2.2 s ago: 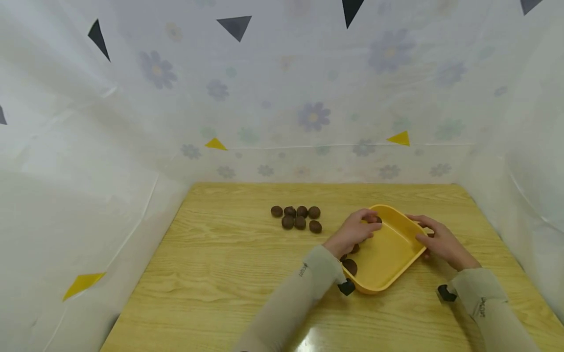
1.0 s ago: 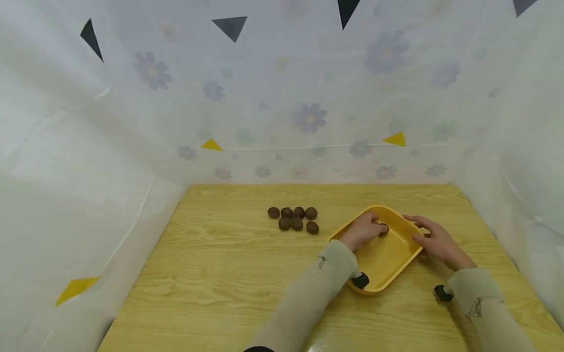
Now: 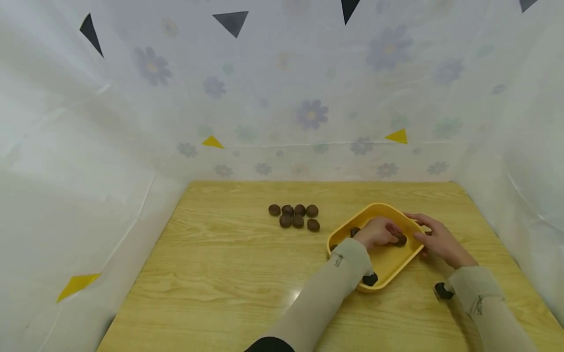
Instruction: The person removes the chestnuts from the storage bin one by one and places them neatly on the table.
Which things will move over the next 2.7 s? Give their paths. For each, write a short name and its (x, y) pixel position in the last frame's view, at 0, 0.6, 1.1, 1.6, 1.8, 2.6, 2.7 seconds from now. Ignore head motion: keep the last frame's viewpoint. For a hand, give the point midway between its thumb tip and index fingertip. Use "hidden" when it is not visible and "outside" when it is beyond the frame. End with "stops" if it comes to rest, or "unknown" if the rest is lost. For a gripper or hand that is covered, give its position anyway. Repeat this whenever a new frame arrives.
brown chestnut: (400, 240) (401, 237) (401, 232) (399, 226) (398, 222) (377, 212) (372, 211)
left hand: (403, 237) (403, 235) (403, 230) (400, 224) (400, 221) (379, 211) (374, 209)

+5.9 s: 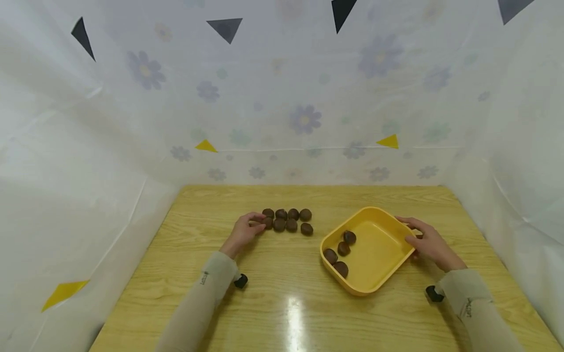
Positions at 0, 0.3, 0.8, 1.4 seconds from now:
left hand: (268, 222) (266, 221) (265, 218) (281, 213)

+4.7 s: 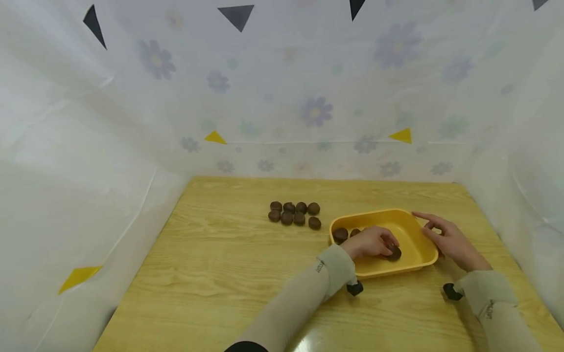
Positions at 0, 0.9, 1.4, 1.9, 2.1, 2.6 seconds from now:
brown chestnut: (394, 253) (394, 252) (398, 247) (399, 244) (401, 239) (384, 229)
left hand: (397, 251) (398, 251) (401, 246) (402, 242) (403, 239) (387, 228)

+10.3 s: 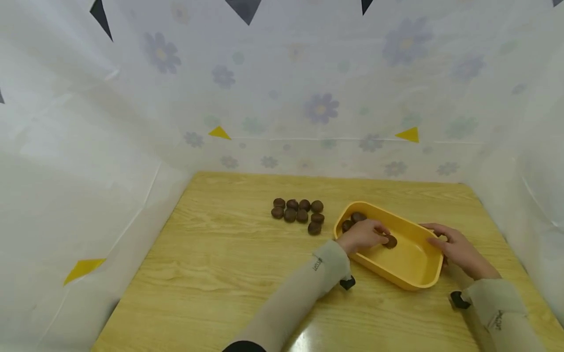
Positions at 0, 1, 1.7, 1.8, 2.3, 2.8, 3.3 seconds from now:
small brown chestnut: (390, 242) (400, 253) (404, 244) (404, 242) (407, 238) (398, 231) (376, 219)
left hand: (391, 238) (403, 252) (407, 244) (408, 242) (409, 238) (401, 232) (380, 220)

